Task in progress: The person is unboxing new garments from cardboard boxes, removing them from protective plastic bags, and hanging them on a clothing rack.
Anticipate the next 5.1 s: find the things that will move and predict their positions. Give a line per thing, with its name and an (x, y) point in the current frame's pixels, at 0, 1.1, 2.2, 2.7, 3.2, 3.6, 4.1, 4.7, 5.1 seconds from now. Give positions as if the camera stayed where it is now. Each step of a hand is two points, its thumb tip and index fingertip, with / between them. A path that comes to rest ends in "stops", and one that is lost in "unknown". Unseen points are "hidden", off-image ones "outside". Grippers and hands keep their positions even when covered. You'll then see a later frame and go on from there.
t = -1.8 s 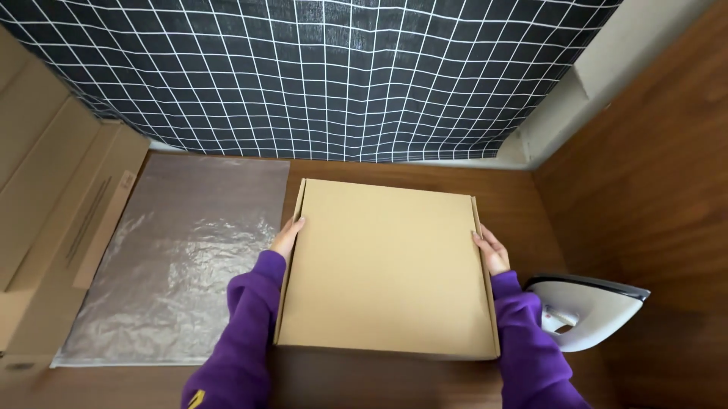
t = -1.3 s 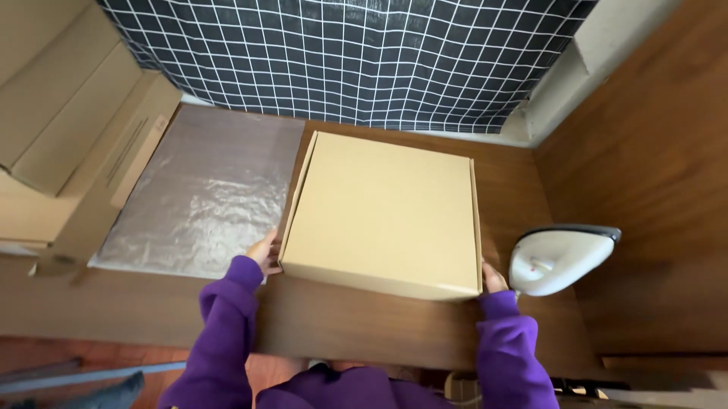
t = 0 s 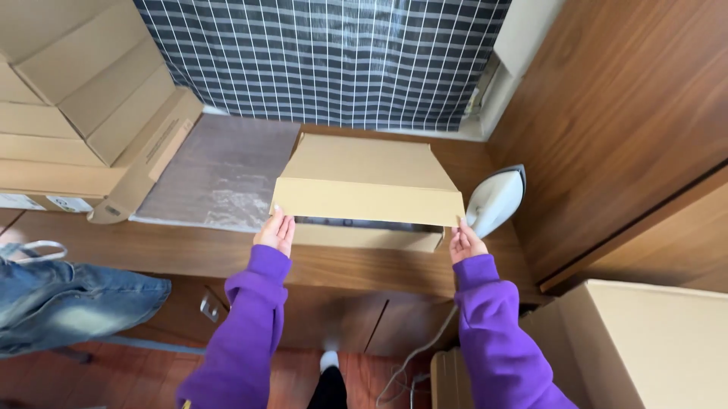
brown cardboard mailer box: (369, 193) (366, 151) stops
grey doodle-print T-shirt: hidden (360, 204) (360, 204) (360, 204) (355, 202) (357, 184) (357, 179) (348, 150) (348, 150)
left hand: (278, 205)/(281, 211) (286, 41)/(297, 47) (321, 202)/(316, 203) (326, 216)/(310, 205) (327, 219)/(318, 222) (328, 196)/(323, 187) (322, 201)/(320, 210) (316, 191)/(322, 183) (325, 188)/(320, 181)
right hand: (459, 222)/(461, 221) (465, 63)/(472, 59) (436, 187)/(436, 205) (399, 219)/(415, 212) (394, 215)/(412, 229) (409, 203)/(412, 200) (402, 213)/(413, 224) (424, 197)/(424, 184) (422, 202)/(435, 187)

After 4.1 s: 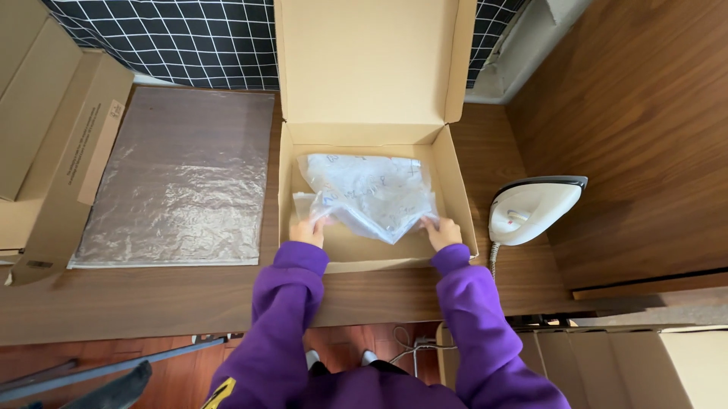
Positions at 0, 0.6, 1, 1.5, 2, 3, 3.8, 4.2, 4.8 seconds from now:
clear plastic zip bag: (366, 197) (379, 211) (378, 208) (379, 212) (388, 214) (370, 215) (363, 209) (364, 208) (374, 219)
left hand: (323, 217)/(321, 226) (317, 217)/(322, 200) (329, 211)/(319, 197) (284, 212)/(296, 201) (321, 235)/(323, 221) (279, 229)/(290, 241) (431, 260)/(438, 248) (427, 258)/(423, 252) (336, 244)/(336, 237)
right hand: (418, 217)/(430, 225) (460, 220)/(456, 197) (450, 215)/(466, 194) (520, 226)/(481, 207) (396, 232)/(396, 204) (471, 213)/(466, 212) (457, 247)/(456, 242) (454, 252)/(455, 250) (434, 237)/(428, 233)

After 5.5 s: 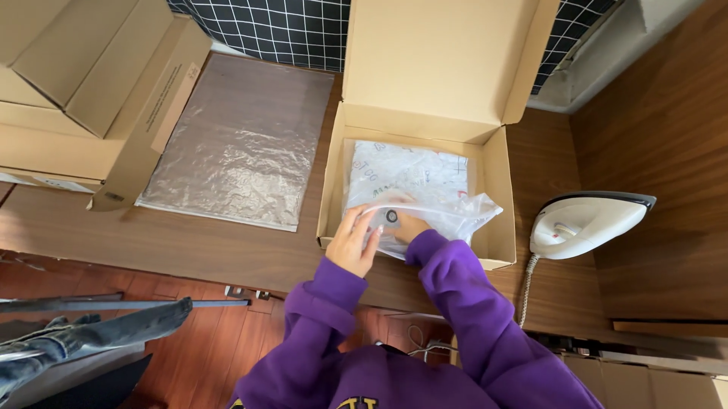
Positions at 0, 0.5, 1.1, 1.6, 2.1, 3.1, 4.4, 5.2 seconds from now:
clear plastic zip bag: (415, 199) (413, 200) (426, 185) (486, 187) (462, 184) (440, 177) stops
grey doodle-print T-shirt: (407, 184) (406, 185) (410, 184) (452, 186) (499, 199) (575, 216) (430, 255) (411, 262)
left hand: (378, 229)/(380, 211) (359, 231)/(367, 224) (344, 215)/(350, 212) (385, 159)/(379, 155) (351, 146)/(350, 151) (398, 158)/(370, 128) (385, 207)/(384, 202) (338, 219)/(331, 196)
right hand: (372, 226)/(387, 213) (379, 221)/(384, 208) (414, 180)/(416, 179) (467, 168)/(483, 153) (549, 198)/(556, 192) (557, 235)/(591, 239) (472, 266)/(469, 248) (500, 269)/(493, 241)

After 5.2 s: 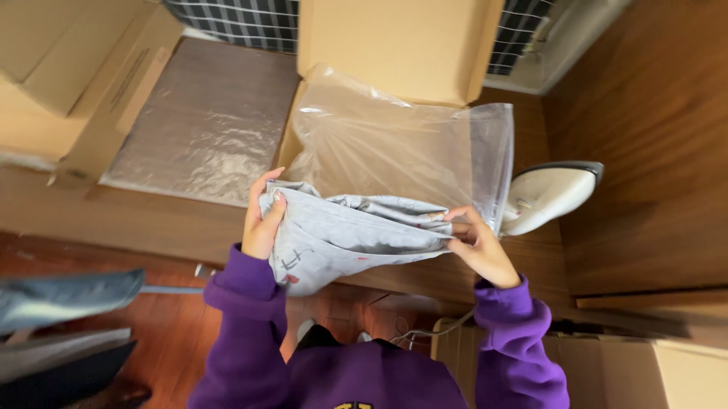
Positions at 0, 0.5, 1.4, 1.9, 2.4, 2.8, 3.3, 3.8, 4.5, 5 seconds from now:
grey doodle-print T-shirt: (353, 236) (277, 327) outside outside outside outside outside outside outside outside
left hand: (276, 192)/(270, 170) (170, 337)/(162, 314) outside outside outside outside outside outside outside outside
right hand: (447, 245)/(441, 217) (350, 246)/(350, 257) outside outside outside outside outside outside outside outside

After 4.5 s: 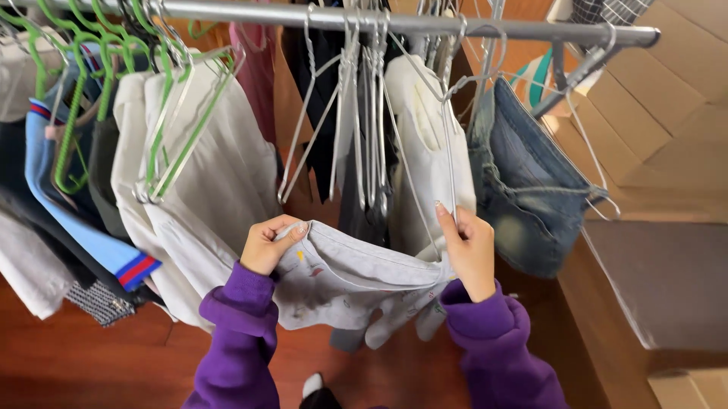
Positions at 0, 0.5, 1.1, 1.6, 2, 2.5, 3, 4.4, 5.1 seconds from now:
grey doodle-print T-shirt: (355, 284) (420, 371) (420, 390) (430, 397) (418, 406) (400, 385) (429, 395) outside (516, 210)
grey wire hanger: (430, 142) (521, 263) (576, 310) (502, 334) (506, 337) (441, 322) (457, 325) (581, 337) (566, 131)
left hand: (306, 224)/(308, 226) (390, 283)/(389, 281) (451, 339)/(447, 337) (416, 324)/(412, 328) (441, 339)/(435, 342) (382, 318)/(377, 329) (353, 341)/(347, 343) (518, 316)/(519, 298) (504, 221)/(506, 216)
right hand: (442, 209)/(459, 244) (532, 289)/(540, 309) (605, 328)/(603, 380) (539, 334)/(547, 377) (541, 338)/(544, 373) (467, 322)/(485, 355) (484, 320)/(505, 344) outside (579, 225)/(579, 245)

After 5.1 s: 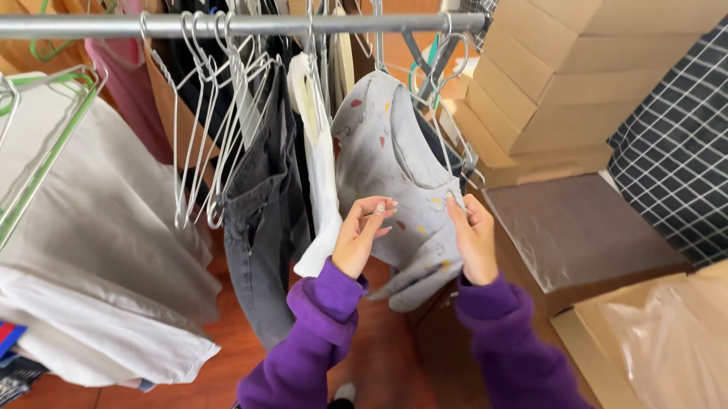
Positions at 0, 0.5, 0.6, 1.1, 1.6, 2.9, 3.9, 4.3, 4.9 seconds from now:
clear plastic zip bag: (671, 347) (671, 347) (671, 347) (671, 347) (671, 347) (671, 347) outside outside (685, 398)
grey doodle-print T-shirt: (400, 193) (383, 163) (380, 163) (381, 154) (393, 162) (465, 259) stops
grey wire hanger: (432, 114) (407, 72) (406, 74) (398, 80) (415, 89) (468, 147) hidden hidden hidden
left hand: (382, 207)/(388, 202) (367, 170)/(378, 170) (364, 166)/(376, 166) (371, 159)/(384, 160) (372, 161)/(384, 160) (520, 233)/(530, 249) (621, 336)/(616, 328) (628, 290)/(594, 304) (531, 291)/(525, 285)
right hand: (453, 197)/(456, 215) (414, 145)/(416, 162) (412, 142)/(414, 159) (403, 165)/(419, 155) (425, 160)/(429, 164) (630, 407)/outside outside outside outside

